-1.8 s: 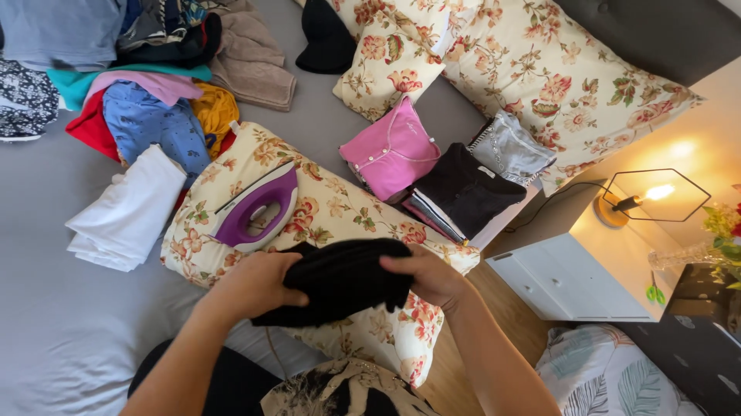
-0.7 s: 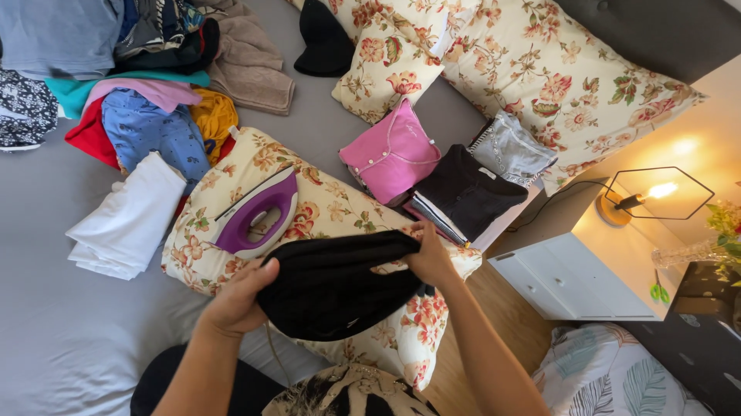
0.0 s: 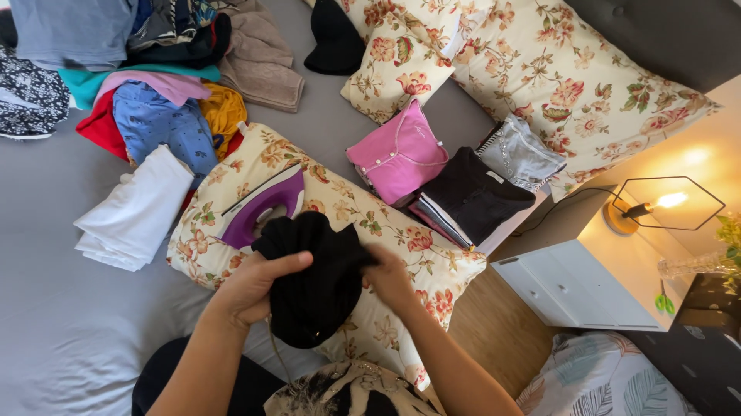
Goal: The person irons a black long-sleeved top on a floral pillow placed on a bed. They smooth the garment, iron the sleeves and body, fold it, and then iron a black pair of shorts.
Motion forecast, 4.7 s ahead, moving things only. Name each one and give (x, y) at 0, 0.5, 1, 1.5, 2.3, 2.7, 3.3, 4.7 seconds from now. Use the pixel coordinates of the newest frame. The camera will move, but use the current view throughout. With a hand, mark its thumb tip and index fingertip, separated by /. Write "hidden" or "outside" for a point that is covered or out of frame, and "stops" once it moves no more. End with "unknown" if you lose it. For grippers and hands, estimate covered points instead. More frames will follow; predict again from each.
black top: (313, 281) (324, 261) (318, 250) (314, 267) (340, 233) (341, 244) (354, 280) (359, 270)
left hand: (309, 260)/(302, 254) (269, 266)/(268, 241) (247, 254)/(242, 210) (225, 246)/(222, 243) (170, 199)/(169, 184) (149, 186)/(137, 157) (284, 190)/(286, 177) (304, 192)/(306, 170)
right hand: (368, 273)/(356, 249) (443, 214)/(394, 217) (442, 230)/(390, 225) (466, 232)/(407, 248) (513, 225)/(507, 209) (608, 254)/(620, 211) (477, 256)/(499, 248) (434, 235)/(448, 227)

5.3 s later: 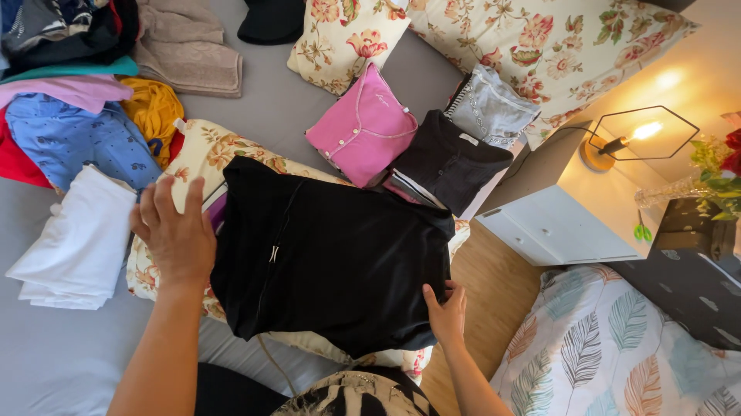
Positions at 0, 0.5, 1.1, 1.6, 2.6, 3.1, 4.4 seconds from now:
black top: (336, 261) (344, 264) (341, 260) (342, 253) (352, 238) (354, 234) (283, 275)
purple and white iron: (215, 210) (212, 232) (146, 250) (208, 231) (193, 241) stops
left hand: (204, 212)/(199, 181) (258, 237)/(239, 223) (144, 246)/(119, 237) (211, 250)/(199, 227) (261, 219)/(249, 223) (317, 239)/(297, 234) (75, 276)/(45, 265)
right hand: (427, 288)/(449, 283) (431, 324)/(432, 330) (437, 334)/(437, 325) (452, 299)/(472, 288) (432, 294)/(438, 278) (422, 305)/(432, 285) (412, 319)/(417, 273)

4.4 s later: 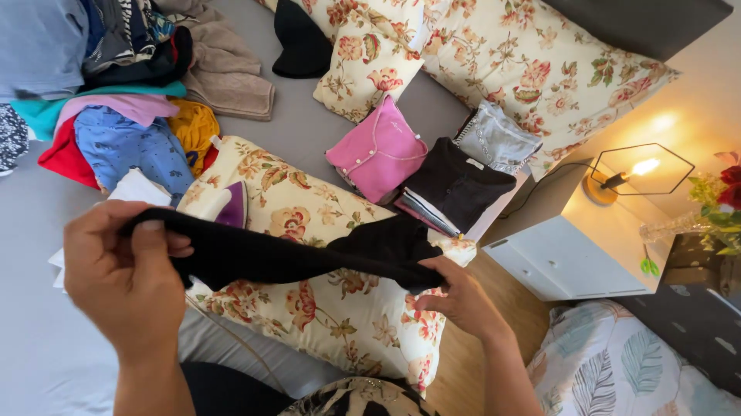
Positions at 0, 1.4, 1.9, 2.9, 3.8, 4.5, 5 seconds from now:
black top: (303, 254) (355, 246) (354, 254) (357, 246) (357, 246) (346, 245) (347, 242)
purple and white iron: (225, 208) (225, 208) (234, 229) (224, 275) (371, 257) (380, 274) (382, 273)
left hand: (150, 225)/(132, 211) (241, 321)/(252, 317) (221, 239)/(208, 213) (212, 255)/(191, 247) (364, 266)/(361, 245) (360, 287)/(361, 262) (364, 275)/(360, 250)
right hand: (416, 308)/(421, 267) (452, 337)/(439, 324) (419, 352)/(396, 355) (370, 327)/(372, 295) (407, 352)/(405, 327) (447, 296)/(451, 296) (451, 298)/(456, 308)

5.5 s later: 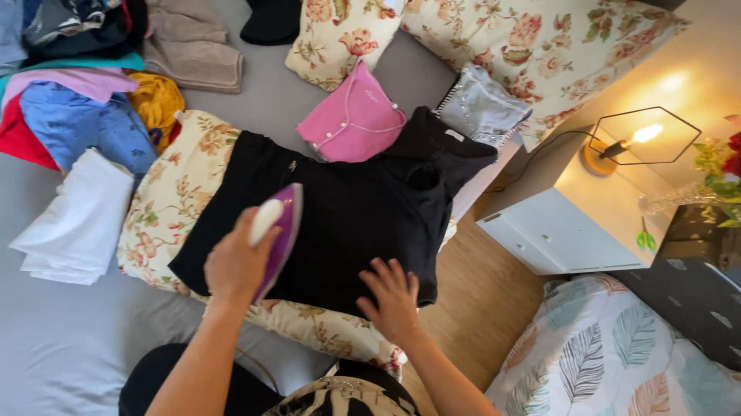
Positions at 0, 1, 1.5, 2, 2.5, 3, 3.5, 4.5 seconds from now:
black top: (324, 225) (328, 227) (311, 234) (305, 267) (332, 268) (326, 276) (314, 275) (307, 268)
purple and white iron: (271, 240) (189, 277) (116, 300) (109, 323) (239, 232) (294, 234) (326, 253) (163, 216)
left hand: (275, 232)/(253, 212) (232, 294)/(231, 267) (171, 314)/(168, 303) (154, 317)/(134, 273) (251, 227)/(249, 205) (305, 246)/(310, 220) (346, 260)/(347, 238) (169, 206)/(147, 190)
right hand: (360, 300)/(364, 274) (381, 318)/(377, 301) (378, 318)/(372, 304) (373, 292)/(370, 290) (414, 242)/(424, 233) (432, 249)/(447, 256) (431, 240)/(447, 249) (337, 260)/(348, 233)

